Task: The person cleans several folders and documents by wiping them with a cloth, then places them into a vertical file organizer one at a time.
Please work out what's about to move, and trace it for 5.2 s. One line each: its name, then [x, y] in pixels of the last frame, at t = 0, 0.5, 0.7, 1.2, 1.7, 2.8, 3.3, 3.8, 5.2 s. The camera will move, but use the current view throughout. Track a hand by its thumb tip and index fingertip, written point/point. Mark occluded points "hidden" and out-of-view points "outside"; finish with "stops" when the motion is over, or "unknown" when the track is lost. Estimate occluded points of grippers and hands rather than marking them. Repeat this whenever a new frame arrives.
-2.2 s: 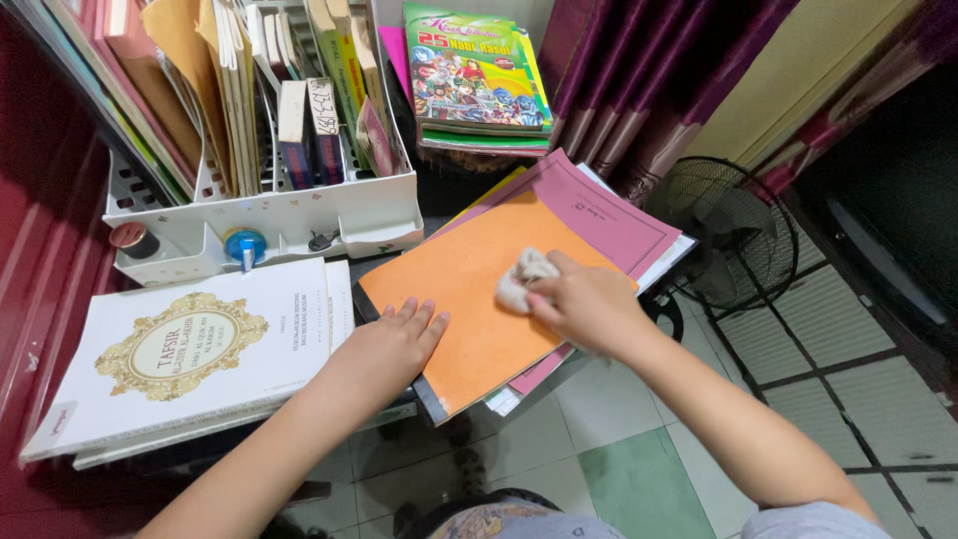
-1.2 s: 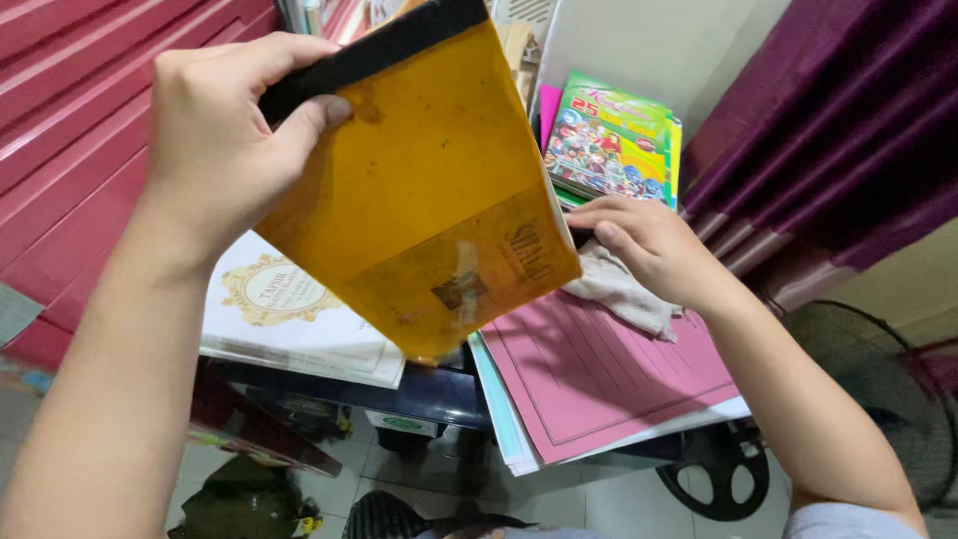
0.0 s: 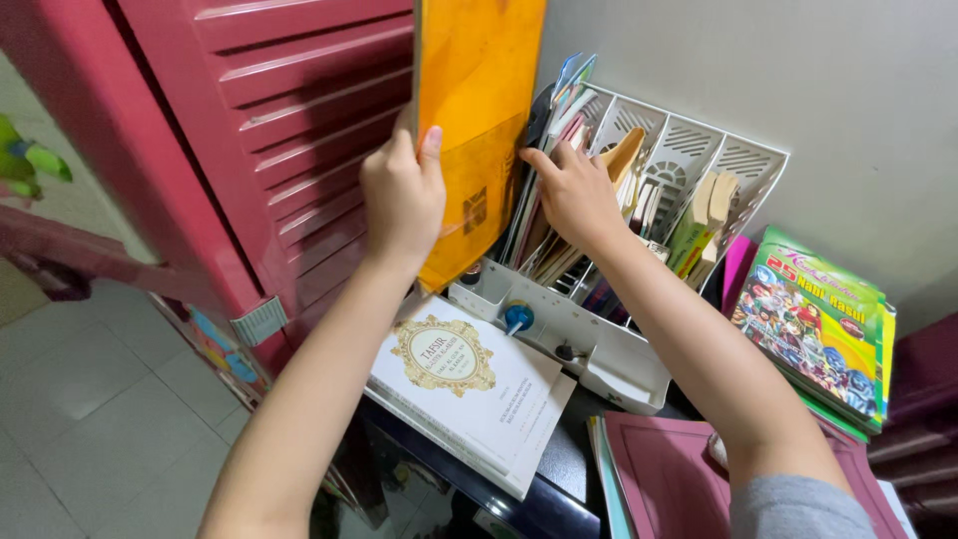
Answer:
orange folder with black spine: [476, 120] [530, 114] [537, 94] [538, 123] [543, 114] hidden hidden hidden hidden
off-white wiping cloth: [717, 451] [717, 451] [717, 451] [717, 451] [717, 451] [742, 458] outside [827, 533] [804, 479]
pink paper folder: [681, 482] [681, 482] [681, 482] [681, 482] [681, 482] outside [717, 528] [675, 525] [661, 518]
left hand: [437, 129]/[428, 123] [499, 134]/[499, 101] [511, 141]/[509, 111] [519, 170]/[522, 138] [545, 206]/[540, 143] outside outside outside [595, 530]/[608, 519]
right hand: [544, 182]/[522, 148] [548, 194]/[550, 143] [552, 201]/[543, 156] [557, 212]/[546, 166] [599, 249]/[576, 214] [771, 516]/[766, 452] outside outside [783, 515]/[785, 482]

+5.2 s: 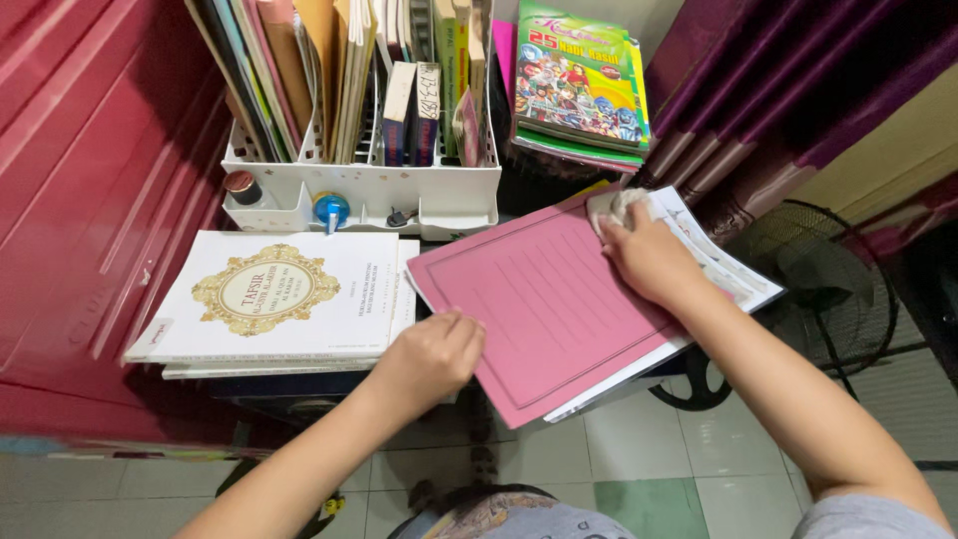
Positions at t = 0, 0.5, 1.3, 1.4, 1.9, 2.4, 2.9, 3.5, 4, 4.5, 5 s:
off-white wiping cloth: [614, 211] [468, 255] [542, 296] [592, 266] [554, 285] [651, 271] [751, 217] [787, 207] [517, 282] [667, 222] [596, 210]
pink paper folder: [542, 307] [563, 318] [553, 291] [550, 298] [547, 295] [535, 291] [629, 209] [569, 303] [580, 272] [553, 289] [557, 305]
left hand: [466, 346]/[472, 331] [453, 343]/[460, 326] [449, 339]/[458, 324] [448, 339]/[461, 322] [448, 329]/[451, 326] [454, 331]/[465, 316] [454, 208]/[473, 190] [451, 281]/[438, 259] [476, 298]/[456, 259] [482, 313]/[461, 296] [480, 318]/[466, 307]
right hand: [606, 247]/[600, 221] [499, 289]/[467, 274] [572, 344]/[538, 325] [608, 309]/[580, 291] [568, 347]/[537, 318] [653, 308]/[635, 287] [773, 218]/[764, 217] [803, 217]/[800, 208] [510, 339]/[504, 296] [649, 248]/[656, 226] [601, 234]/[596, 211]

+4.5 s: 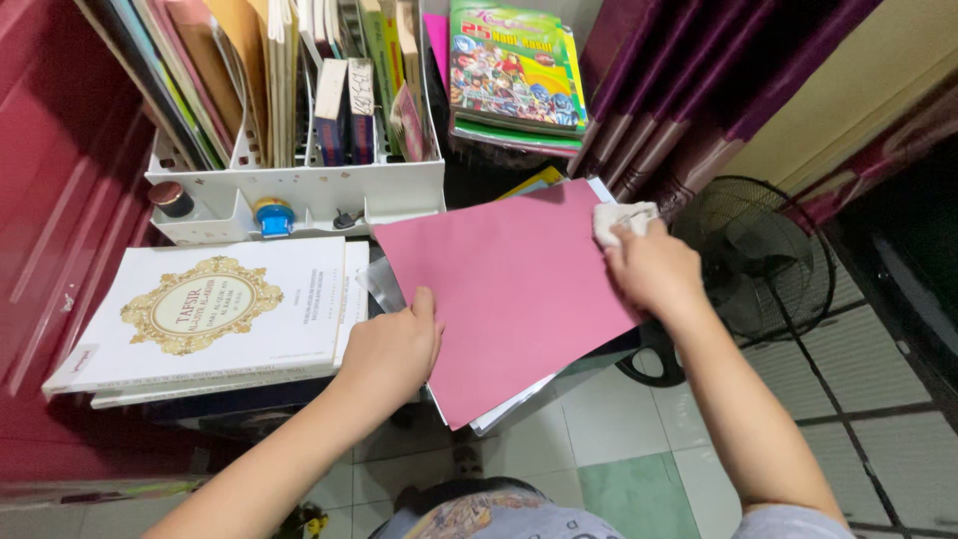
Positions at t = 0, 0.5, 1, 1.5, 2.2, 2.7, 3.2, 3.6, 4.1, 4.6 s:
off-white wiping cloth: [621, 223] [554, 214] [447, 277] [428, 285] [578, 211] [467, 264] stops
pink paper folder: [509, 296] [516, 311] [544, 319] [544, 301] [339, 236] [68, 243] [102, 138] [90, 20] outside outside
left hand: [441, 324]/[420, 308] [439, 330]/[425, 319] [411, 308]/[374, 236] [388, 292]/[388, 207] [157, 179]/[125, 122] outside unknown
right hand: [606, 250]/[613, 227] [560, 238]/[555, 215] [466, 311]/[444, 284] [437, 332]/[416, 290] [592, 234]/[593, 188] [448, 232]/[402, 185] [240, 58]/[228, 33] outside outside [161, 47]/[83, 40]

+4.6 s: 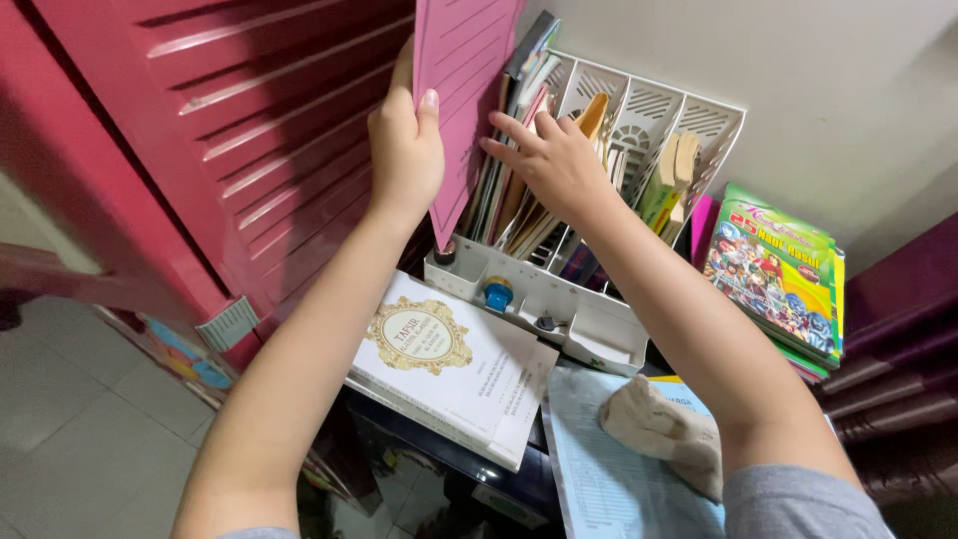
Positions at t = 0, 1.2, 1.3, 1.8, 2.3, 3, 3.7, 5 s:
off-white wiping cloth: [662, 431] [662, 431] [662, 431] [662, 431] [662, 431] [716, 413] [909, 439] [783, 472]
pink paper folder: [464, 97] [495, 70] [526, 68] [505, 51] [487, 69] [503, 219] stops
light blue laminated document: [629, 472] [629, 472] [629, 472] [629, 472] [629, 472] [653, 470] [666, 448] [643, 430]
left hand: [427, 87]/[417, 22] [466, 163]/[466, 124] [477, 172]/[482, 131] [482, 124]/[481, 106] [486, 169]/[470, 144] [597, 487]/[627, 489] [670, 456]/[657, 445] [640, 535]/[630, 439]
right hand: [532, 162]/[490, 142] [552, 157]/[502, 132] [553, 154]/[503, 131] [552, 136]/[527, 73] [577, 187]/[530, 145] [756, 465]/[724, 411] [932, 493]/[939, 442] [779, 503]/[778, 478]

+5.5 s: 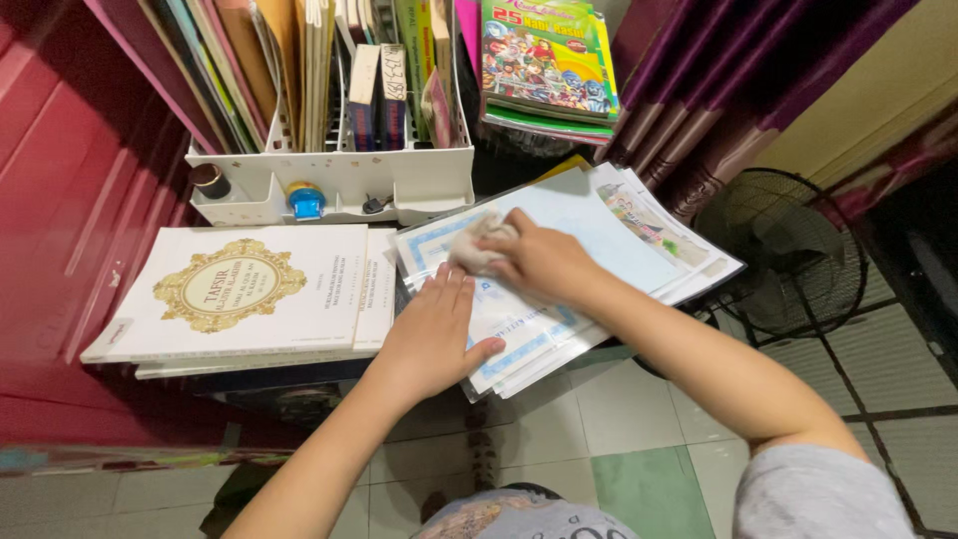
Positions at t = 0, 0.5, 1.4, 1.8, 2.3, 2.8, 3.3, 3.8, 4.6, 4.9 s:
off-white wiping cloth: [482, 246] [501, 211] [506, 273] [646, 233] [508, 288] [442, 276] [408, 255] [318, 271] [264, 277] [264, 277]
light blue laminated document: [524, 277] [528, 289] [556, 288] [545, 292] [515, 294] [514, 291] [514, 287] [517, 307] outside outside
left hand: [499, 342]/[461, 278] [499, 344]/[463, 278] [497, 347]/[463, 278] [495, 351]/[465, 275] [519, 324]/[519, 273] [453, 309]/[444, 265] [433, 303]/[427, 262] [333, 306]/[331, 242] [173, 83]/[107, 5] outside
right hand: [496, 267]/[483, 245] [505, 242]/[506, 215] [524, 312]/[510, 277] [634, 264]/[633, 236] [527, 273]/[507, 241] [520, 280]/[509, 251] [518, 281]/[513, 249] [536, 374]/[499, 331] outside outside

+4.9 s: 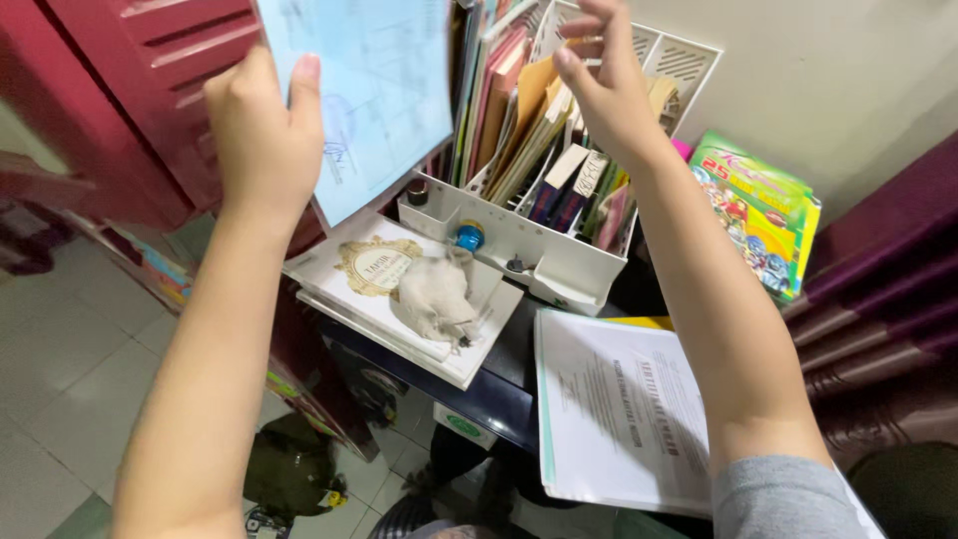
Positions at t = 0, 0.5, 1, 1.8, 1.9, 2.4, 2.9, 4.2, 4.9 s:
off-white wiping cloth: [436, 298] [436, 298] [436, 298] [436, 298] [436, 298] [436, 298] [505, 272] [631, 351] [561, 335]
light blue laminated document: [367, 90] [330, 17] [409, 7] [456, 13] [455, 14] [438, 70] [438, 70] hidden hidden
left hand: [318, 66]/[299, 76] [298, 39]/[290, 6] [398, 44]/[396, 37] [428, 141]/[434, 145] [426, 144]/[431, 148] [418, 184]/[403, 177] [478, 262]/[463, 251] [579, 434]/[589, 386] [560, 449]/[561, 383]
right hand: [560, 56]/[578, 7] [499, 90]/[444, 57] [497, 98]/[454, 68] [478, 131]/[446, 63] [479, 129]/[447, 61] [438, 229]/[432, 196] [525, 309]/[506, 259] [656, 389]/[632, 339] [558, 354]/[553, 331]

